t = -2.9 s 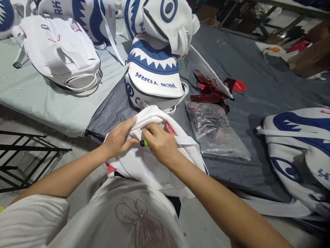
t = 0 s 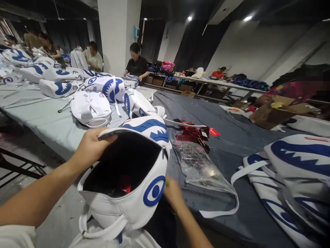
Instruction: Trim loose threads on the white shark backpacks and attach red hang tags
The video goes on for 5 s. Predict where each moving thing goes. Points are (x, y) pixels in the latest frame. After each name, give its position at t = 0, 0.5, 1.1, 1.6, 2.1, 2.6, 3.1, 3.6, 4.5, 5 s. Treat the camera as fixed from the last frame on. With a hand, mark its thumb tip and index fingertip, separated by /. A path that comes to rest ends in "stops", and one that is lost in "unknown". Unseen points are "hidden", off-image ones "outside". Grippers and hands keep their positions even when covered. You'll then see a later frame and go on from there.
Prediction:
white shark backpack: (129, 176) (152, 177) (151, 182) (151, 183) (148, 171) (135, 173) (135, 175) (135, 173) (140, 169) (139, 163)
green thread trimmer pen: hidden (176, 169) (198, 214) (186, 207) (174, 201) (166, 197) (167, 192) (166, 193) (189, 190) (181, 193)
left hand: (118, 138)/(117, 140) (108, 176)/(115, 176) (140, 212)/(146, 198) (178, 159)/(180, 143) (164, 196)/(162, 192) (157, 181)/(160, 177) (162, 155)/(159, 151) (166, 156)/(163, 150) (160, 171)/(161, 164) (158, 176)/(159, 168)

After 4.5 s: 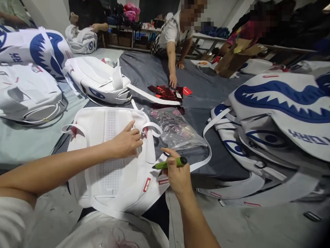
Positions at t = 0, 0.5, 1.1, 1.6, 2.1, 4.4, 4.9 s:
white shark backpack: (112, 158) (110, 154) (111, 151) (102, 153) (115, 138) (126, 190) (113, 178)
green thread trimmer pen: (169, 164) (161, 167) (156, 153) (152, 156) hidden (207, 233) (126, 183)
left hand: (138, 150)/(137, 143) (138, 156)/(136, 148) (136, 156)/(136, 151) (135, 154)/(137, 151) (133, 155)/(141, 153) unknown
right hand: (166, 155)/(161, 148) (149, 156)/(149, 157) (142, 145)/(144, 153) (141, 148)/(142, 155) unknown

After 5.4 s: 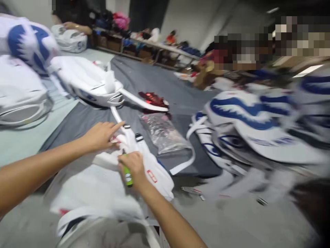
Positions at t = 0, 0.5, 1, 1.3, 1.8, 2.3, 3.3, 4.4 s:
white shark backpack: (111, 183) (121, 179) (117, 173) (115, 174) (112, 174) (113, 174) (95, 183) (113, 179)
green thread trimmer pen: (127, 174) (129, 177) (132, 159) (123, 142) (127, 149) (127, 154) (113, 162) (103, 176)
left hand: (117, 143)/(122, 125) (112, 158)/(125, 127) (116, 147)/(128, 130) (115, 148)/(122, 126) (118, 150)/(125, 127) (114, 146)/(124, 126) (110, 147)/(123, 128) (99, 149)/(104, 127)
right hand: (118, 164)/(116, 161) (123, 167)/(119, 163) (127, 153)/(127, 144) (120, 146)/(122, 132) (123, 148)/(123, 135) (121, 156)/(118, 153) (116, 160)/(113, 157) (95, 178)/(96, 170)

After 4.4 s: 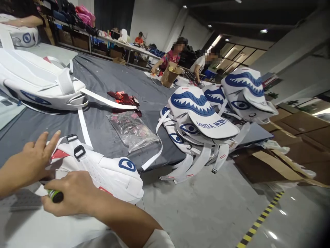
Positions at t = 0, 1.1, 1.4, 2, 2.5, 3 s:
white shark backpack: (72, 193) (82, 188) (82, 187) (84, 184) (80, 184) (82, 182)
green thread trimmer pen: (54, 194) (61, 175) (63, 173) (48, 181) (45, 180) (49, 177)
left hand: (51, 162)/(55, 135) (40, 165)/(54, 134) (40, 165)/(53, 134) (29, 172)/(33, 137) (28, 172)/(33, 137) (25, 176)/(37, 137)
right hand: (39, 201)/(43, 189) (57, 176)/(52, 173) (61, 172)/(55, 168) (45, 179)/(40, 176) (42, 178)/(36, 176) (44, 177)/(38, 172)

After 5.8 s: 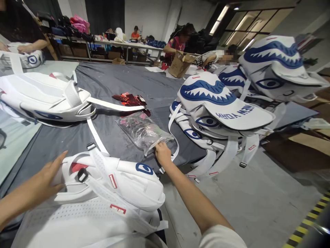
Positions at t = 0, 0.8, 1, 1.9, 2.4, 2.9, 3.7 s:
white shark backpack: (95, 203) (89, 212) (87, 215) (90, 222) (80, 219) (83, 215) (83, 216)
green thread trimmer pen: hidden (165, 150) (161, 150) (85, 185) (75, 186) (67, 187) (63, 185)
dark and red hang tag: hidden (155, 150) (153, 151) (63, 187) hidden hidden hidden
left hand: (65, 179)/(66, 152) (63, 183)/(64, 152) (63, 182)/(64, 152) (57, 190)/(58, 157) (50, 187)/(54, 166) (48, 186)/(54, 167) (38, 185)/(53, 168)
right hand: (155, 146)/(155, 144) (163, 152)/(160, 148) (157, 150)/(159, 146) (80, 186)/(72, 188) unknown

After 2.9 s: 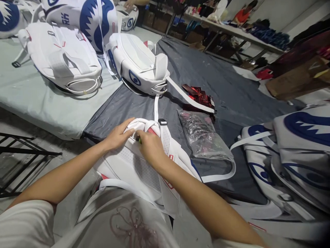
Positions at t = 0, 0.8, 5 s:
white shark backpack: (144, 164) (145, 165) outside
right hand: (139, 140)/(137, 139) (133, 137)/(132, 133) (196, 134)/(198, 132)

